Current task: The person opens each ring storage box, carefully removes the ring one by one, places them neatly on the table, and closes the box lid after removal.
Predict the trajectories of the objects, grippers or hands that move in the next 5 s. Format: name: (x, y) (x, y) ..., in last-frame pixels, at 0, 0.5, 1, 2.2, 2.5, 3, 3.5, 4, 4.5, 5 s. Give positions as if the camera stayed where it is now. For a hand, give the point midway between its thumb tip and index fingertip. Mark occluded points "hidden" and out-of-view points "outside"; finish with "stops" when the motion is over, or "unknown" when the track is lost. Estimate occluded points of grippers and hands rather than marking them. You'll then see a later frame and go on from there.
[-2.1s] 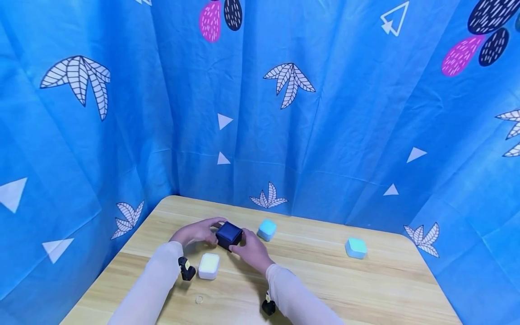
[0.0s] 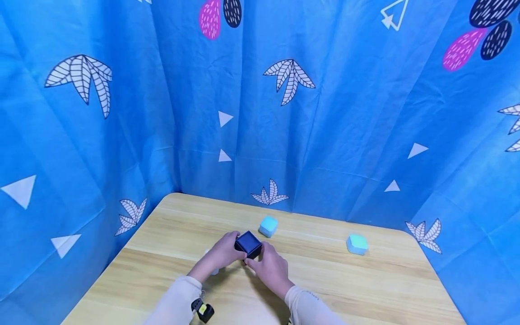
dark blue ring box: (249, 246) (249, 246) (249, 247) (253, 259) stops
left hand: (240, 247) (241, 249) (240, 249) (244, 257) (244, 259) (243, 263) stops
right hand: (248, 257) (250, 257) (252, 259) (255, 277) (255, 280) (257, 262) (254, 260) (255, 258) (256, 256) (256, 250)

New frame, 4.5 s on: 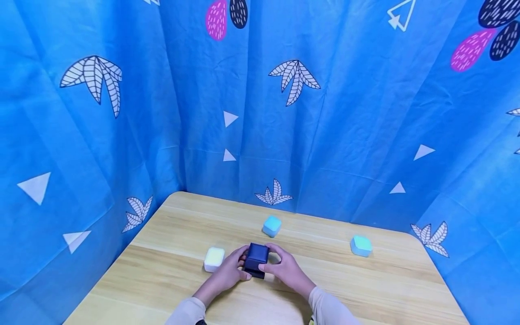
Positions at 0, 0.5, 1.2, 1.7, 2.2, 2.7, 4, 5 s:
right hand: (259, 255) (260, 250) (261, 243) (262, 243) (270, 241) (262, 259) (254, 265) (255, 263)

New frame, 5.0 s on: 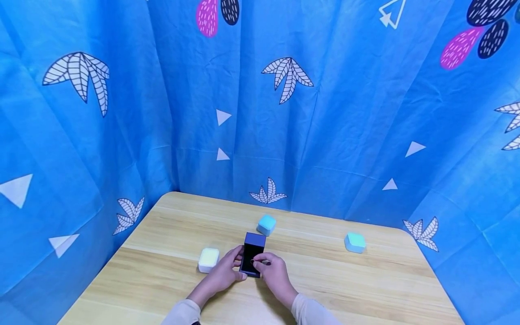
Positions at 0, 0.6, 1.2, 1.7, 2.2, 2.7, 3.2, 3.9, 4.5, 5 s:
small metal ring: (253, 261) (251, 271) (246, 292) (244, 298) stops
right hand: (250, 263) (249, 274) (243, 294) (240, 299) (240, 298) (243, 292) (247, 266) (254, 243) (257, 234) (256, 236)

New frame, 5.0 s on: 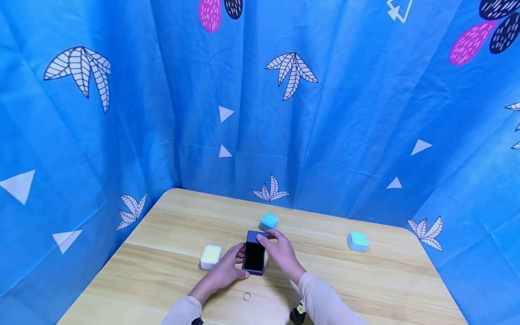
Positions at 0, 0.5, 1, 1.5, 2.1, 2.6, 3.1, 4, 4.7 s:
left hand: (245, 260) (244, 260) (245, 260) (244, 259) (244, 260) (244, 260) (243, 260) (246, 256) (251, 226)
right hand: (258, 234) (258, 237) (257, 238) (256, 241) (256, 245) (254, 252) (253, 257) (253, 258) (272, 237)

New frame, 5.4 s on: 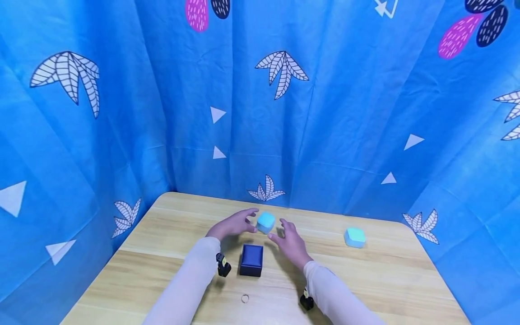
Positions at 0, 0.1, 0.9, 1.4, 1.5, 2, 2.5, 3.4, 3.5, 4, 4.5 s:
turquoise ring box: (266, 223) (266, 223) (266, 222) (267, 223) (266, 223) (267, 224) (267, 227) (273, 236) (274, 237) (280, 241) (286, 245)
left hand: (255, 220) (254, 220) (260, 221) (261, 225) (261, 225) (261, 226) (261, 230) (267, 238) (268, 239) (274, 244) (279, 248)
right hand: (272, 227) (271, 226) (267, 226) (265, 225) (265, 225) (266, 227) (265, 230) (271, 238) (273, 239) (279, 242) (284, 246)

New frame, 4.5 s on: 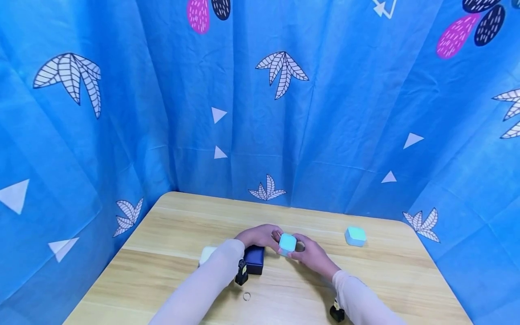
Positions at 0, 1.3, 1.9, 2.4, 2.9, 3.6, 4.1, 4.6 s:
turquoise ring box: (287, 245) (299, 258) (305, 261) (310, 264) (310, 266) stops
left hand: (280, 247) (291, 260) (297, 263) (302, 266) stops
right hand: (286, 246) (298, 259) (305, 261) (309, 265) stops

